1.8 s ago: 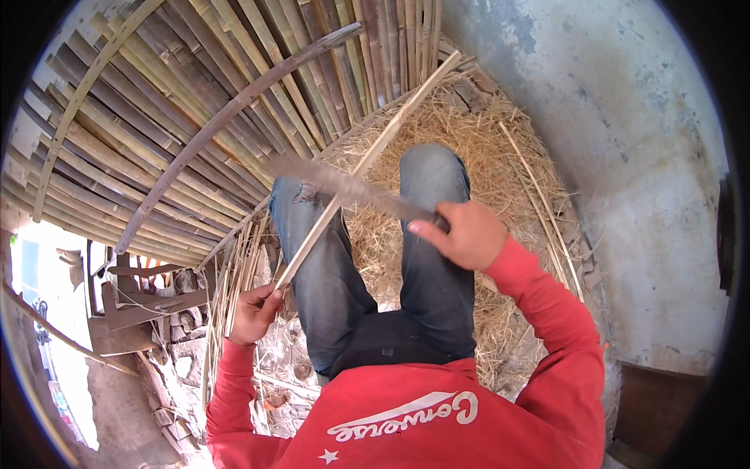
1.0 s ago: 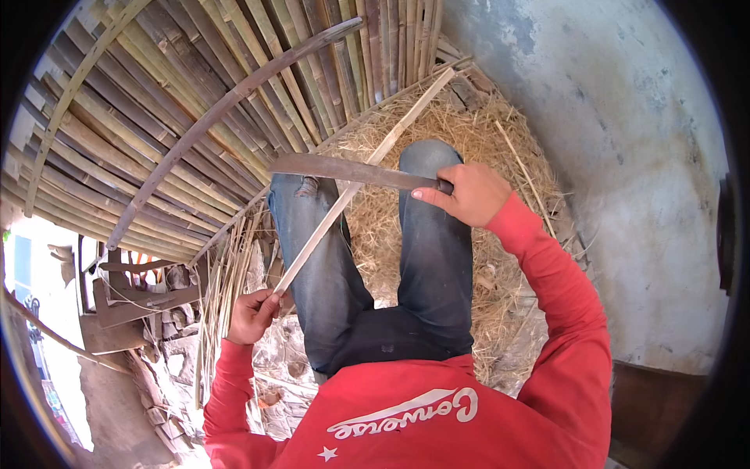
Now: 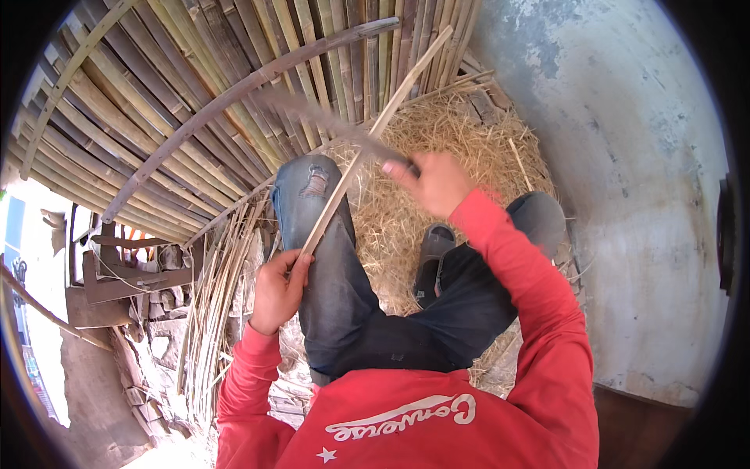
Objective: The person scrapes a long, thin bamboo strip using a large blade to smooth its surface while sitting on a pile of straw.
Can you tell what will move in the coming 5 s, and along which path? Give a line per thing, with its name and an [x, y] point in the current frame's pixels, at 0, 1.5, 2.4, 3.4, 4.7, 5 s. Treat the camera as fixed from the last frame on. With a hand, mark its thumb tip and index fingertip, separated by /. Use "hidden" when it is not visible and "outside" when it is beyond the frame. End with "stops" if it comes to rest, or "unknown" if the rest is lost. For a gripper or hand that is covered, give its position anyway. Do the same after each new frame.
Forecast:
long thin bamboo strip: [368, 143] [348, 206] [353, 200] [357, 168] [352, 168] [355, 175]
machete with dark handle: [347, 130] [303, 206] [309, 207] [310, 214] [296, 230] [300, 224]
left hand: [306, 260]/[309, 262] [399, 321]/[391, 285] [282, 280]/[269, 279] [316, 261]/[312, 268] [318, 264]/[315, 270] [319, 266]/[319, 268]
right hand: [381, 177]/[414, 181] [348, 240]/[380, 234] [349, 239]/[381, 234] [356, 242]/[386, 230] [347, 248]/[375, 223] [347, 254]/[378, 235]

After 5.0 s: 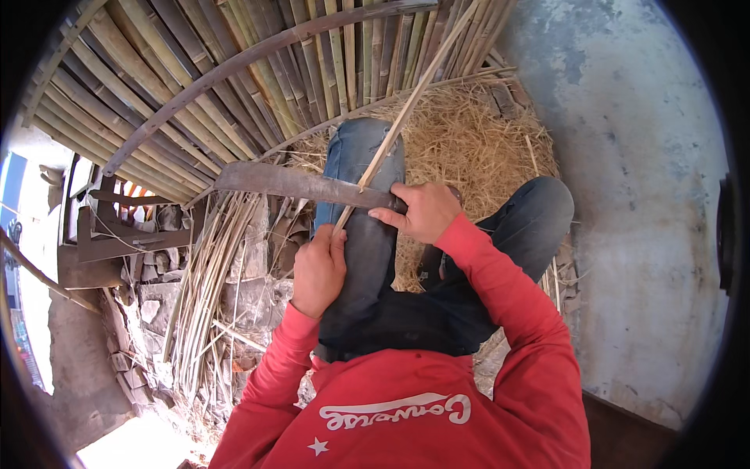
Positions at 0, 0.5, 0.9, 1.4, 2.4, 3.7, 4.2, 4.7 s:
long thin bamboo strip: [386, 144] [392, 136] [391, 130] [388, 128] [383, 144] stops
machete with dark handle: [321, 188] [320, 201] [319, 199] [313, 202] [320, 201] [324, 214] [371, 113] [356, 147]
left hand: [337, 233]/[336, 236] [343, 250]/[347, 250] [337, 248]/[343, 248] [330, 249]/[335, 247] [306, 295]/[309, 286] [304, 298]/[306, 299] [310, 302]/[299, 290] [348, 212]/[332, 206]
right hand: [368, 223]/[400, 208] [378, 212]/[409, 207] [371, 225]/[402, 212] [369, 227]/[402, 212] [370, 239]/[402, 229] [388, 231]/[415, 219] [420, 148]/[444, 147] [415, 195]/[423, 177]

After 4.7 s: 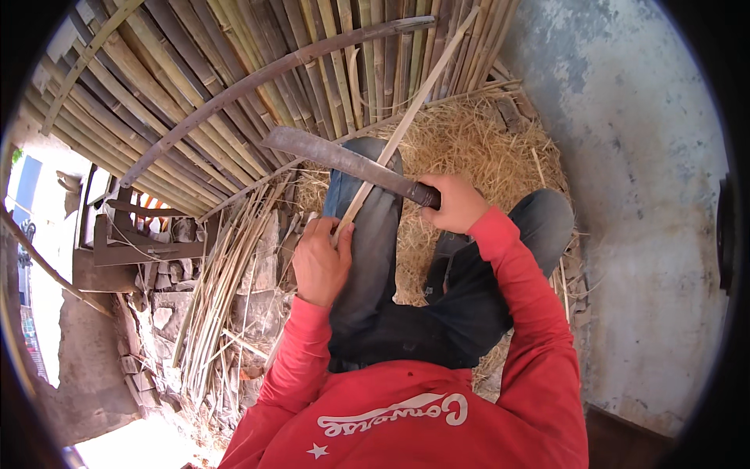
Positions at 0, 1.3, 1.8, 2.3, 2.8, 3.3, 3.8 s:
long thin bamboo strip: [380, 164] [374, 183] [385, 162] [391, 146] [372, 162] [373, 153] [365, 161]
machete with dark handle: [357, 165] [513, 110] [512, 116] [367, 146] [433, 94] [358, 168] [496, 72]
left hand: [349, 228]/[334, 221] [269, 316]/[261, 320] [279, 303]/[274, 306] [311, 264]/[306, 261] [268, 314]/[267, 313] [283, 305]/[282, 306] [273, 317]/[270, 318]
right hand: [413, 211]/[422, 194] [511, 130]/[516, 135] [500, 144]/[507, 151] [433, 198]/[440, 194] [476, 157]/[481, 152] [431, 204]/[434, 196] [513, 129]/[519, 131]

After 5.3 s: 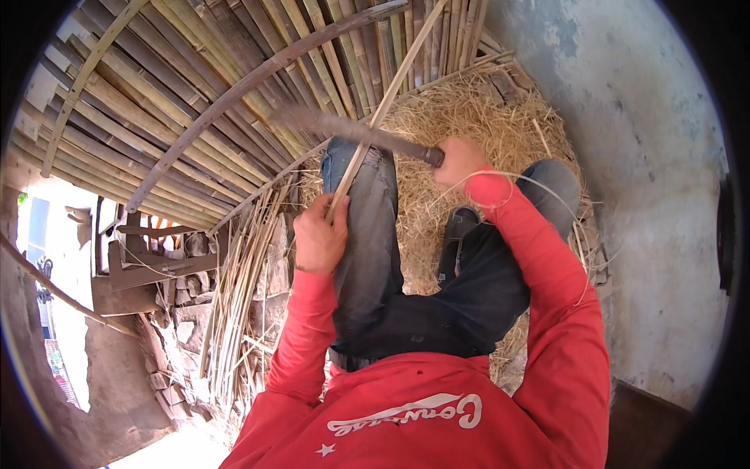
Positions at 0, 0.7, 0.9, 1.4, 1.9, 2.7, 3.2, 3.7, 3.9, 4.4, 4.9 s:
long thin bamboo strip: [361, 152] [344, 147] [366, 154] [366, 147] [373, 150] [369, 157] [379, 150] [408, 150] [418, 102] [478, 68] [444, 90]
machete with dark handle: [363, 134] [389, 75] [325, 172] [344, 169] [502, 75] [341, 181] [481, 56] [452, 76] [490, 17] [547, 13] [551, 29]
left hand: [344, 199]/[336, 200] [290, 272]/[285, 271] [318, 248]/[312, 247] [321, 251]/[315, 247] [303, 289]/[300, 288] [311, 274]/[305, 269] [299, 287]/[294, 280] [356, 238]/[349, 228] [363, 200]/[358, 186] [407, 153]/[414, 153] [359, 181]/[335, 142]
right hand: [437, 171]/[441, 164] [443, 145]/[450, 142] [404, 202]/[409, 194] [428, 170]/[430, 159] [496, 97]/[501, 99] [429, 194]/[430, 183] [503, 120]/[509, 118] [422, 116]/[435, 123] [439, 72]/[457, 74] [486, 43]/[495, 52] [483, 45]/[492, 53]

